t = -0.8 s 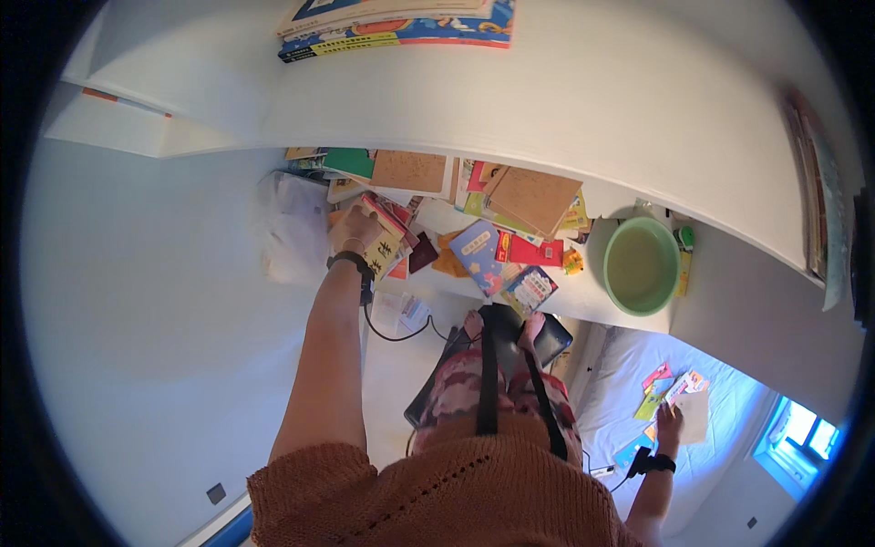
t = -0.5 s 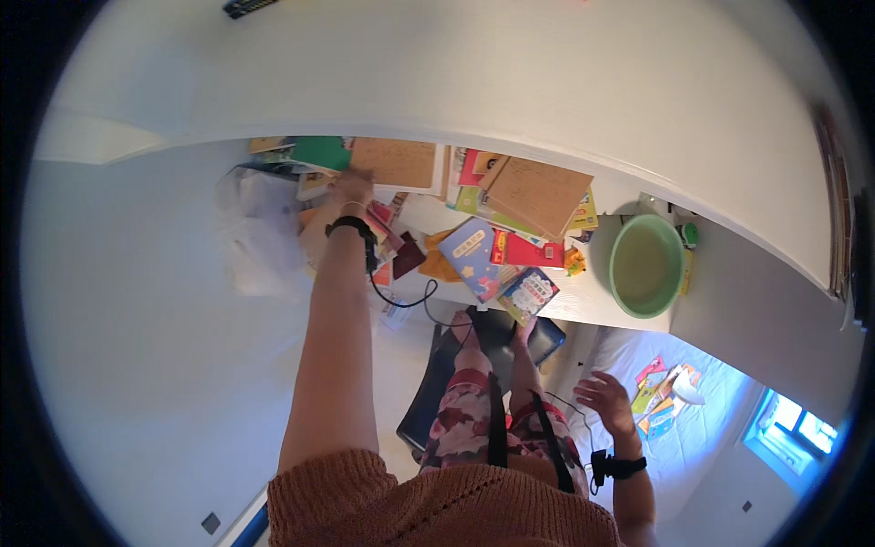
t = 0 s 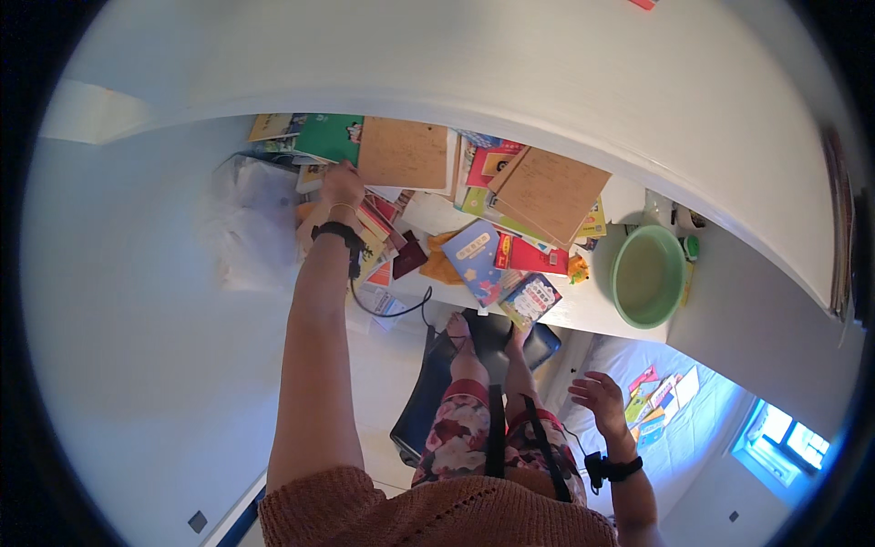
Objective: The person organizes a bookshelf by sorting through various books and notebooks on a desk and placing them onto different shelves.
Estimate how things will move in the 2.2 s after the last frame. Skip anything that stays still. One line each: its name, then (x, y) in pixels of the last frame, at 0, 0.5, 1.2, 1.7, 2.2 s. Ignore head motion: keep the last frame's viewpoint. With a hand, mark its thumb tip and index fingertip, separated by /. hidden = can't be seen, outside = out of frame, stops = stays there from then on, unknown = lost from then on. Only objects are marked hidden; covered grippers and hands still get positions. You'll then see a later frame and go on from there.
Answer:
large brown kraft notebook: (403, 153) (406, 145) (573, 239) (565, 193) (565, 193)
white paper notebook: (451, 161) (451, 161) (451, 161) (422, 154) (480, 320)
left hand: (355, 169)/(350, 175) (371, 170)/(367, 174) (405, 210)/(390, 192) (401, 167)/(392, 165) (464, 418)/(469, 392)
right hand: (593, 382)/(586, 375) (576, 377)/(570, 370) (597, 283)/(600, 262) (584, 289)/(583, 279) (527, 328)/(503, 323)

